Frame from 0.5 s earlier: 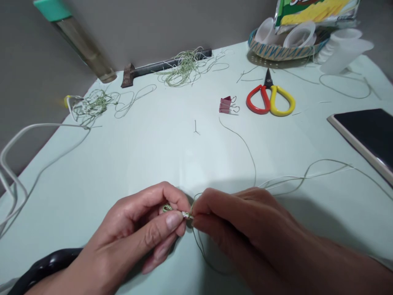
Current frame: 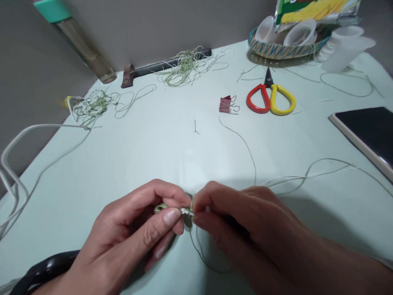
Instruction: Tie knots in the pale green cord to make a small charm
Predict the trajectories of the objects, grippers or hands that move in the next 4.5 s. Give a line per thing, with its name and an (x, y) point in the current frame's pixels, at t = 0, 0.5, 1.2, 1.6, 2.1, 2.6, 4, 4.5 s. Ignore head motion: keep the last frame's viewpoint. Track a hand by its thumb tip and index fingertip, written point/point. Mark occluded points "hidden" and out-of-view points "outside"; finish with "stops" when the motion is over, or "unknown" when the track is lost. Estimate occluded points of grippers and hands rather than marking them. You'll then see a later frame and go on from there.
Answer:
left hand: (185, 206)/(186, 212) (176, 200)/(179, 212) (165, 206)/(169, 204) (178, 216)/(175, 210) (184, 215)/(181, 205) (173, 210)/(168, 201) unknown

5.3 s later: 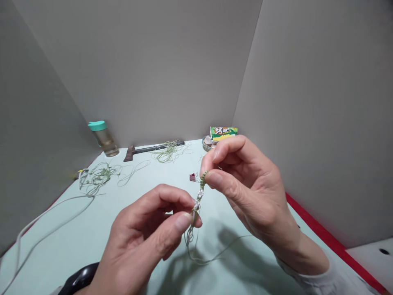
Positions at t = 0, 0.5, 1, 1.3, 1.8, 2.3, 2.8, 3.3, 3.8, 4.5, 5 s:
pale green knotted cord charm: (199, 198) (212, 199) (209, 198) (207, 193) (205, 191) (203, 192) (195, 207) (194, 188) (181, 195) (177, 196) (178, 199)
left hand: (191, 209)/(192, 213) (204, 211)/(203, 224) (202, 208)/(205, 223) (203, 203)/(206, 217) (203, 203)/(204, 214) (198, 199)/(196, 209) (195, 207)/(192, 217) (196, 191)/(193, 199) (183, 201)/(179, 209) (179, 201)/(175, 210) (180, 204)/(177, 212)
right hand: (206, 173)/(219, 167) (214, 176)/(229, 169) (207, 175)/(216, 170) (205, 172)/(214, 168) (202, 172)/(213, 167) (201, 176)/(211, 171) (195, 198)/(198, 196) (191, 180)/(193, 180) (180, 186)/(181, 186) (178, 188)/(178, 188) (179, 190)/(178, 194)

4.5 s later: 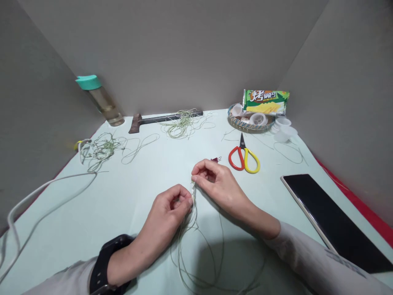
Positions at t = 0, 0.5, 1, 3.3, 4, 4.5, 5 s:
left hand: (196, 197)/(190, 207) (197, 200)/(192, 208) (199, 200)/(193, 208) (154, 234)/(182, 224) (177, 218)/(188, 208) unknown
right hand: (194, 178)/(194, 178) (196, 179)/(194, 185) (196, 209)/(199, 213) (239, 239)/(203, 227) (206, 222)/(190, 213) (208, 218)/(192, 213) (208, 201)/(202, 210)

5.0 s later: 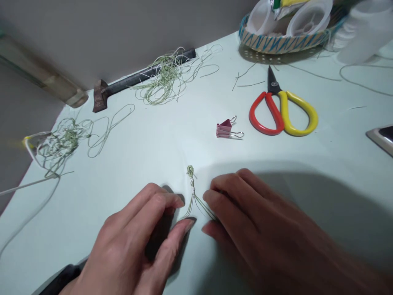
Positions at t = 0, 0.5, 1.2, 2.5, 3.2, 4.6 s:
pale green knotted cord charm: (192, 184) (193, 188) (189, 195) stops
right hand: (220, 207)/(210, 218) (221, 205)/(210, 225) (223, 210)/(207, 229) (204, 219)/(203, 228) (224, 209)/(217, 233) (221, 211)/(222, 244)

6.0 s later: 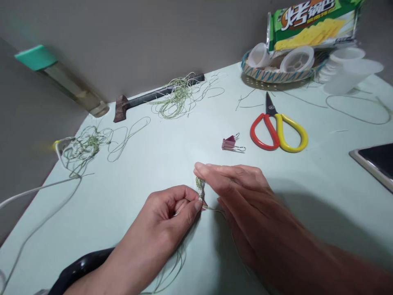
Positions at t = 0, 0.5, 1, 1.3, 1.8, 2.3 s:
pale green knotted cord charm: (201, 193) (197, 199) (200, 194) (203, 199) (208, 216) (199, 229)
left hand: (204, 198)/(197, 221) (212, 203)/(195, 222) (197, 216)/(186, 235) (182, 246)/(176, 268) outside outside
right hand: (233, 203)/(199, 172) (225, 212)/(190, 188) (210, 223)/(194, 193) (211, 242)/(195, 203) outside/(203, 255) outside/(183, 256)

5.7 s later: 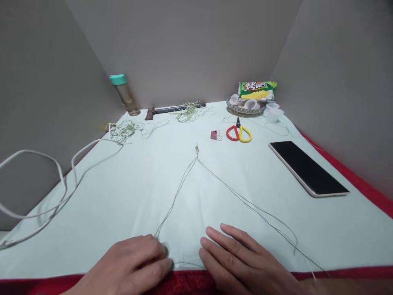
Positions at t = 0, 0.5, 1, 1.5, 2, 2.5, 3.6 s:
right hand: (219, 267)/(201, 256) (220, 274)/(214, 286) (238, 197)/(232, 207) (221, 172)/(222, 176) (225, 173)/(212, 173) (229, 174)/(216, 178) (264, 240)/(260, 255)

